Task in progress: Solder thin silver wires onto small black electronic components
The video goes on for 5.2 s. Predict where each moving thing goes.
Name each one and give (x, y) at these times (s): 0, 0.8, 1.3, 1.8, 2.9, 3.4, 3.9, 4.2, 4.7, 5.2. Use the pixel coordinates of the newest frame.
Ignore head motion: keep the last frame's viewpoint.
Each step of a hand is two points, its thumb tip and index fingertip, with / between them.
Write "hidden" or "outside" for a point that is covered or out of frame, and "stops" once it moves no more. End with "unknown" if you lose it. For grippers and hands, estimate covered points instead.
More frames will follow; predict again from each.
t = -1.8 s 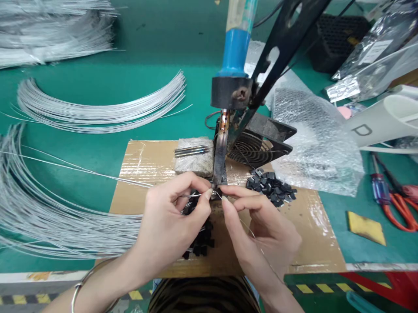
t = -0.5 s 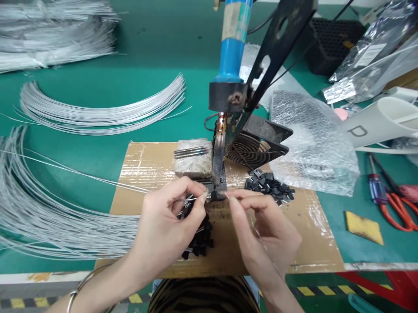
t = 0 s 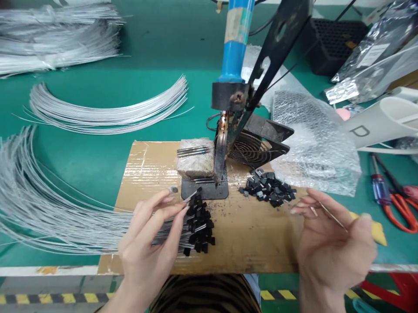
thin solder wire: (336, 220) (318, 212) (318, 213) (262, 240) (256, 238) (258, 227) (249, 229) stops
pair of thin silver wires: hidden (109, 123) (89, 129) (110, 188) (115, 193) stops
left hand: (178, 213)/(187, 209) (156, 114)/(152, 116) (124, 126)/(125, 135) (165, 211)/(160, 224) (210, 220)/(207, 235) (208, 214)/(206, 228) (211, 213)/(208, 226) (211, 213)/(209, 229) (213, 219)/(208, 234) (210, 216)/(209, 230)
right hand: (369, 214)/(315, 195) (341, 208)/(303, 199) (343, 209)/(303, 201) (221, 229)/(225, 239) (225, 216)/(215, 232) (250, 207)/(233, 217) (222, 215)/(214, 213) (219, 217)/(215, 219) (223, 220)/(219, 225) (224, 218)/(217, 222)

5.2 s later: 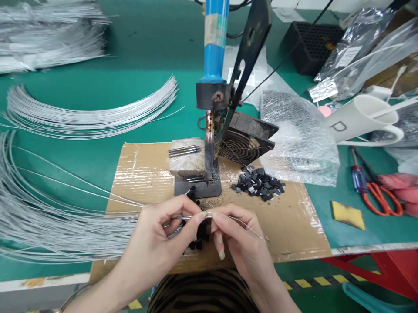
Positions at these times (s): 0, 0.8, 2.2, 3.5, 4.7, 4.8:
thin solder wire: (242, 222) (240, 222) (242, 218) (257, 233) (245, 223) (245, 223)
small black component: hidden hidden hidden (234, 186) (211, 213) (211, 213)
left hand: (202, 214)/(202, 228) (198, 209)/(198, 218) (201, 214)/(203, 224) (199, 209)/(201, 215) (202, 214)/(205, 220) (202, 214)/(206, 220)
right hand: (215, 214)/(209, 219) (214, 210)/(208, 211) (214, 215)/(212, 222) (237, 189)/(231, 187) (215, 207)/(209, 209) (214, 206)/(209, 206)

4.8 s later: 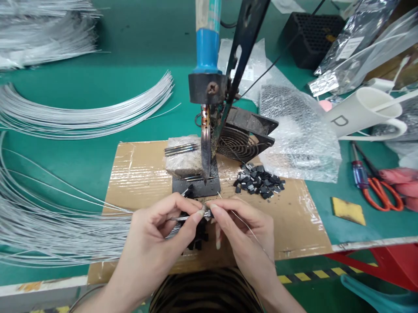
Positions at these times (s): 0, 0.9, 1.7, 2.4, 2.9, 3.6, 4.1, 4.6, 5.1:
pair of thin silver wires: (101, 203) (104, 195) (106, 184) (105, 183) stops
small black component: (210, 213) (210, 199) (208, 184) stops
left hand: (200, 214)/(204, 220) (201, 200)/(199, 206) (198, 186)/(200, 190) (198, 185)/(201, 188) (198, 185)/(200, 188) (197, 187)/(199, 191) stops
right hand: (213, 206)/(207, 206) (241, 207)/(239, 228) (224, 200)/(230, 213) (225, 199)/(230, 212) (224, 198)/(230, 212) (223, 197)/(230, 212) stops

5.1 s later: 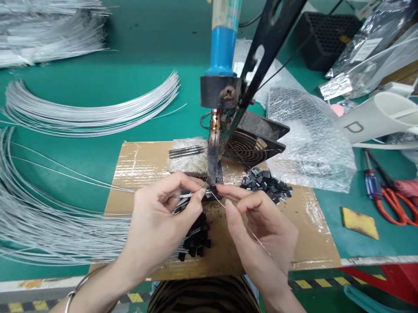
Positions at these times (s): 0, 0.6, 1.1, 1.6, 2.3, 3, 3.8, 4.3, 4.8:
thin solder wire: (251, 232) (251, 233) (251, 234) (250, 234) (249, 236) (247, 235) (256, 231) (278, 245) (283, 236)
pair of thin silver wires: (106, 185) (106, 186) (105, 186) (104, 185) (104, 185) (103, 186) (103, 191) (96, 215) hidden
small black component: (214, 190) (213, 191) (213, 191) (213, 191) (213, 191) (213, 192) (209, 197) (194, 194) hidden
left hand: (204, 192)/(206, 197) (203, 192)/(206, 197) (204, 192)/(207, 198) (204, 193)/(206, 198) (202, 194)/(205, 199) (202, 195)/(204, 201) (195, 199)/(198, 207) (175, 218)/(181, 215) (136, 158)/(132, 155)
right hand: (227, 204)/(233, 221) (227, 205)/(231, 220) (225, 205)/(230, 219) (225, 205)/(228, 220) (225, 204)/(227, 219) (224, 206)/(226, 218) (234, 203)/(237, 216) (246, 198)/(247, 208) (251, 190)/(253, 199)

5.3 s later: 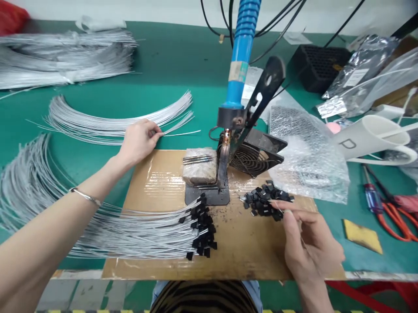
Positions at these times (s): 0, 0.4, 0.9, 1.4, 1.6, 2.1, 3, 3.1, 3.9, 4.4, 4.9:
thin solder wire: (303, 241) (310, 247) (264, 256) (251, 249) (250, 246) (247, 255) (247, 233) stops
pair of thin silver wires: (124, 136) (120, 136) (109, 181) (119, 201) (120, 201) (127, 196) (132, 200) stops
left hand: (163, 133)/(163, 136) (151, 125)/(151, 128) (138, 208)/(132, 216) (161, 217)/(160, 230) (165, 220)/(163, 236) (214, 225)/(209, 241) (208, 215)/(206, 225) (209, 217)/(207, 226) (209, 220)/(209, 232) (210, 220)/(210, 232) (208, 218)/(207, 228)
right hand: (283, 214)/(285, 221) (289, 213)/(290, 219) (259, 229)/(252, 236) (218, 228)/(224, 243) (221, 224)/(228, 241) (219, 225)/(218, 243) (223, 215)/(214, 216) (222, 217)/(213, 214) (221, 219)/(216, 224) stops

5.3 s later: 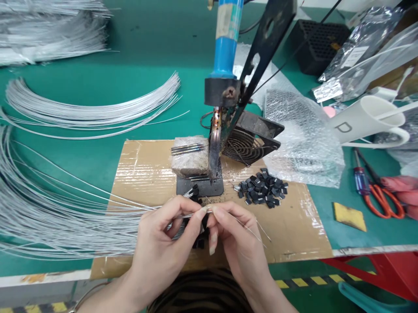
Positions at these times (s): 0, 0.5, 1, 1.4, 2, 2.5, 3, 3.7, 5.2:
thin solder wire: (242, 223) (243, 221) (241, 223) (241, 223) (244, 219) (244, 221) (254, 227) (267, 223) (251, 224)
small black component: hidden hidden hidden hidden hidden hidden hidden (234, 200) (216, 207)
left hand: (200, 213)/(201, 223) (199, 206)/(199, 216) (199, 208)/(202, 217) (199, 211)/(201, 219) (199, 215)/(202, 226) (200, 212)/(203, 220) (200, 210)/(201, 217) (200, 209)/(201, 213) (208, 208)/(211, 216)
right hand: (215, 208)/(209, 217) (222, 204)/(209, 206) (212, 209)/(207, 208) (212, 212)/(208, 214) (214, 215)/(213, 223) (217, 211)/(212, 215) (224, 203)/(218, 198) (234, 199)/(232, 197) (217, 201)/(215, 205)

